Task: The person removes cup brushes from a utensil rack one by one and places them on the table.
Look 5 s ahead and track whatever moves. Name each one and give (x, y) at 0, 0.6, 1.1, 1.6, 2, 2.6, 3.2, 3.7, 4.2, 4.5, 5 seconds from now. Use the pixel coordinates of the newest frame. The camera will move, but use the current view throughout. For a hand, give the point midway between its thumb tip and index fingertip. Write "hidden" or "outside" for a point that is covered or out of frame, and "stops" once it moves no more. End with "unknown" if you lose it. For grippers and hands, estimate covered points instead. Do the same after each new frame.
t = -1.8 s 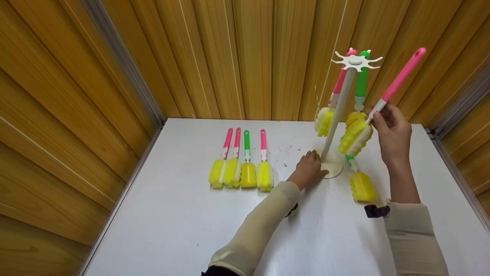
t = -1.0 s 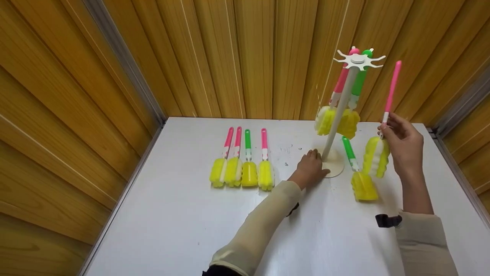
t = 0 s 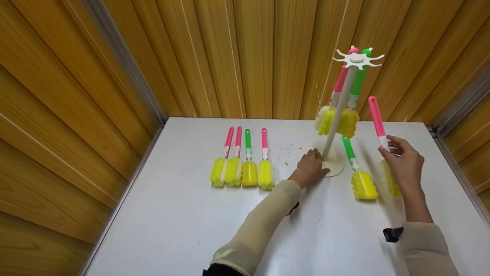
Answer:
pink-handled yellow sponge cup brush: (385, 148) (384, 156) (377, 157) (373, 163) stops
right hand: (388, 143) (387, 152) (381, 151) (377, 156) (376, 161) (375, 162) (378, 154) (367, 119) (363, 97) (361, 95) (359, 98)

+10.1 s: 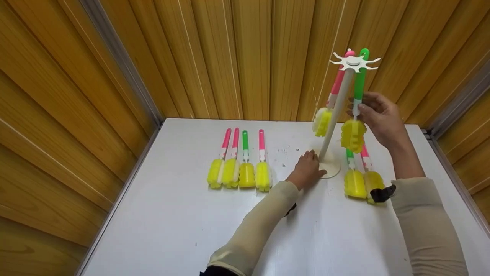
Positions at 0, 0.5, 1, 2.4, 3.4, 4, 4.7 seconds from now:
green-handled yellow sponge cup brush: (358, 103) (362, 100) (377, 99) (384, 131) (396, 154) (393, 162) (384, 165)
right hand: (364, 103) (368, 100) (381, 99) (387, 127) (397, 147) (393, 155) (386, 159)

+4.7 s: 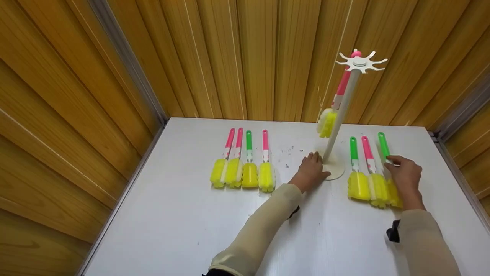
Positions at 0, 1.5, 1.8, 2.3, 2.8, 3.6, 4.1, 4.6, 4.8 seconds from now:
green-handled yellow sponge cup brush: (390, 168) (373, 167) stops
right hand: (392, 161) (374, 162) (374, 162) (379, 159) (367, 136) (349, 106) (343, 101) stops

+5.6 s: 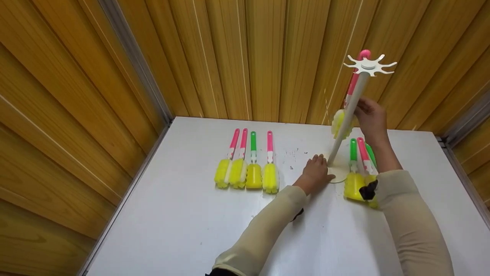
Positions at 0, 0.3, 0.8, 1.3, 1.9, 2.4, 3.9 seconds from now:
pink-handled yellow and white sponge cup brush: (348, 98) (351, 96) (358, 95) (366, 106) (388, 125) (402, 139) (407, 165)
right hand: (355, 103) (356, 101) (361, 99) (370, 109) (393, 127) (406, 140) (411, 165)

